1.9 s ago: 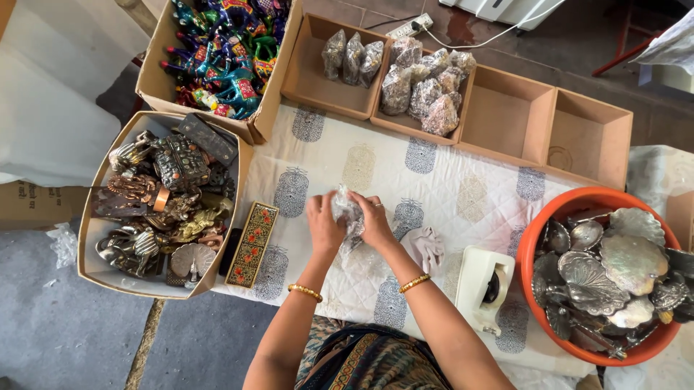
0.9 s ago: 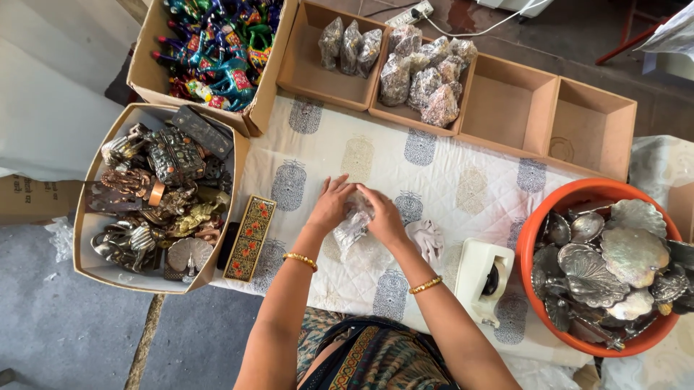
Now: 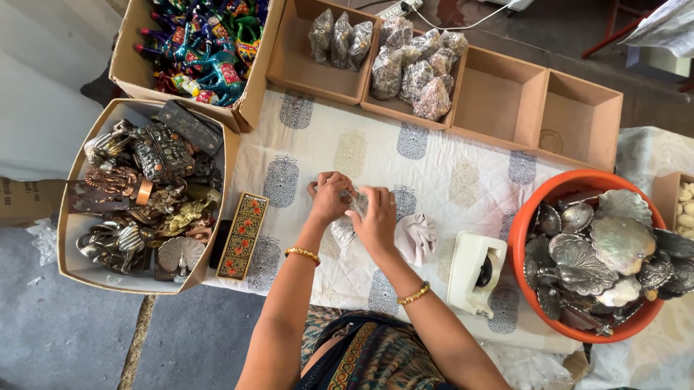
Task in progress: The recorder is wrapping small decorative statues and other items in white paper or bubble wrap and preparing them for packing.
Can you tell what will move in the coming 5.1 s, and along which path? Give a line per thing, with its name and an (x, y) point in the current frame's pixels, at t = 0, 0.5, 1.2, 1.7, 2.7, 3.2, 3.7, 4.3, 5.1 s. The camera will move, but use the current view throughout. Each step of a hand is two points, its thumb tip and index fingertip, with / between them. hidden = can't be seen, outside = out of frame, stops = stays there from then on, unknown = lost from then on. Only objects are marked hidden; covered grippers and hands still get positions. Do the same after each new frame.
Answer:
small statue in bubble wrap: (350, 214) (356, 215) (362, 210) (362, 213) (363, 208) (361, 212) (365, 215) (352, 212) (364, 209)
left hand: (347, 202)/(353, 196) (349, 202)/(351, 195) (352, 202)/(352, 195) (349, 205)/(351, 196) (347, 207)/(357, 189) (348, 205)/(359, 197) (344, 215)/(358, 206) (349, 241)/(364, 217) (376, 227)/(365, 216)
right hand: (345, 215)/(364, 188) (365, 217)/(371, 219) (365, 218)/(383, 217) (365, 208)/(371, 190) (371, 204)/(378, 174) (362, 221)/(375, 184) (376, 223)/(375, 224) (374, 227)/(375, 225) (384, 232)/(398, 195)

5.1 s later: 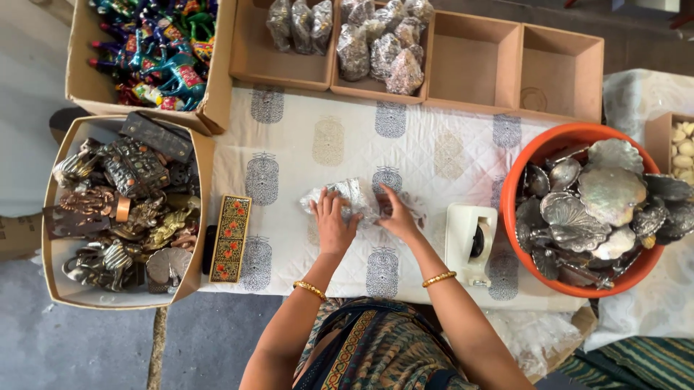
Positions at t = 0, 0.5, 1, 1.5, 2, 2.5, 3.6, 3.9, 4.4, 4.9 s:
small statue in bubble wrap: (347, 199) (343, 199) (343, 199) (344, 200) (337, 197) (333, 198) (329, 206) stops
left hand: (361, 215)/(348, 206) (357, 217)/(361, 197) (352, 219)/(364, 202) (345, 219)/(351, 201) (356, 212)/(339, 188) (340, 213)/(331, 185) (311, 187)/(318, 182) (310, 182)/(309, 168) (313, 176)/(311, 175) (310, 188)/(307, 186)
right hand: (371, 219)/(380, 180) (381, 205)/(381, 204) (370, 209)/(370, 210) (357, 207)/(360, 210) (348, 201)/(348, 203) (344, 214)/(340, 205) (342, 223)/(329, 200) (343, 222)/(330, 201) (341, 219)/(325, 192) (341, 218)/(320, 185)

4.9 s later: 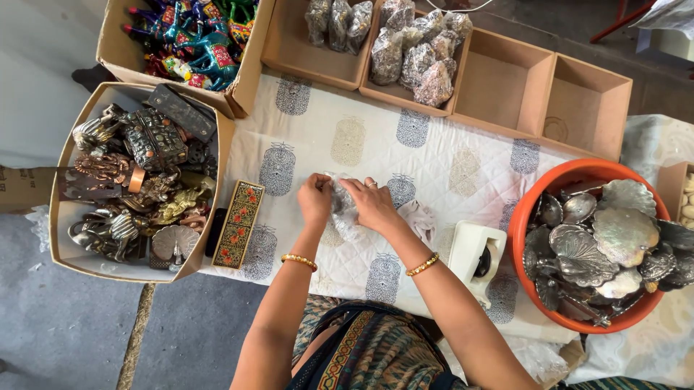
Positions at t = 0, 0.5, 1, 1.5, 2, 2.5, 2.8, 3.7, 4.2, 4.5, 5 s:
small statue in bubble wrap: (343, 206) (345, 207) (348, 206) (353, 206) (358, 205) (359, 210) (357, 210) (362, 213) stops
strip of clear tape: hidden hidden hidden hidden hidden (473, 297) (474, 301) (416, 243) (382, 209) (359, 191) (356, 188)
left hand: (329, 182)/(326, 180) (338, 195)/(334, 183) (344, 185)/(341, 180) (350, 191)/(346, 178) (355, 190)/(352, 175) (355, 190)/(353, 176) (353, 190)/(351, 176) (357, 194)/(353, 180) (361, 200)/(357, 186) stops
right hand: (356, 217)/(342, 181) (360, 222)/(340, 187) (353, 229)/(348, 185) (351, 220)/(357, 193) (491, 301)/(494, 294) (475, 299)/(473, 300) (479, 308)/(480, 303) (460, 320)/(477, 317) (388, 225)/(387, 221) (365, 198)/(364, 194) (363, 193)/(363, 188)

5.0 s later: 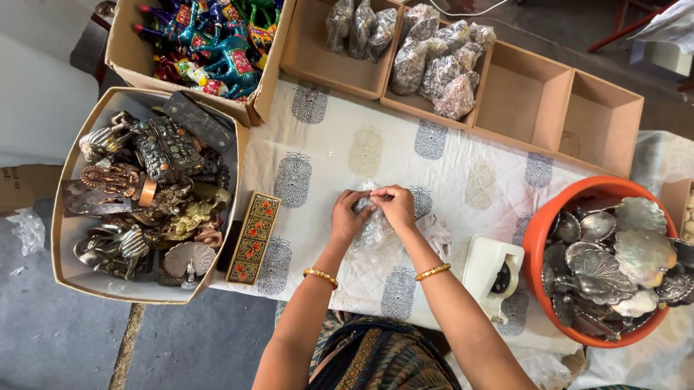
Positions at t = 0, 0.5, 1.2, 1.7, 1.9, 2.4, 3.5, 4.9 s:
small statue in bubble wrap: (372, 223) (377, 219) (374, 219) (377, 219) (375, 215) (371, 216) (373, 212) (382, 209)
left hand: (375, 208)/(370, 193) (374, 205)/(363, 197) (372, 203)/(349, 193) (371, 205)/(355, 194) (377, 201)/(362, 185) (331, 242)/(343, 215) (338, 239)/(332, 219) (357, 224)/(352, 222)
right hand: (373, 199)/(373, 194) (370, 195)/(370, 190) (365, 188)/(366, 171) (386, 201)/(388, 190) (387, 243)/(388, 216) (379, 275)/(382, 229) (383, 230)/(374, 230) (375, 233)/(377, 226)

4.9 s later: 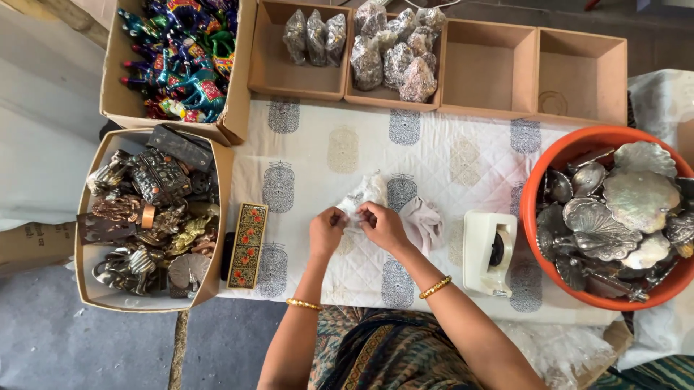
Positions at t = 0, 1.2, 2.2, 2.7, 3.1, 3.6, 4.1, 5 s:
left hand: (346, 218)/(341, 217) (338, 217)/(339, 205) (340, 220)/(338, 214) (339, 214)/(340, 209) (342, 212)/(339, 213) (342, 211)/(334, 213) (348, 215)/(344, 215) (362, 219)/(359, 210)
right hand: (361, 222)/(361, 215) (357, 216)/(348, 213) (360, 215)/(355, 214) (348, 212)/(350, 209) (345, 210)/(348, 202) (348, 214)/(351, 206) (381, 221)/(385, 211) (378, 228)/(368, 212)

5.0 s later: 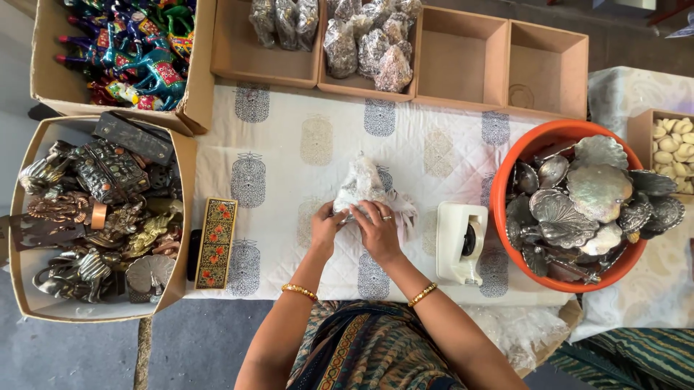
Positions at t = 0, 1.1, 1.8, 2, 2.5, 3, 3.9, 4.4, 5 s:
strip of clear tape: hidden (470, 271) (469, 277) (476, 282) (473, 283) (405, 261) (363, 209) stops
right hand: (362, 221)/(352, 205) (475, 277)/(476, 270) (472, 284)/(472, 279) (471, 290)/(486, 282) (464, 287)/(476, 283) (405, 271)/(404, 263) (358, 213)/(374, 206) stops

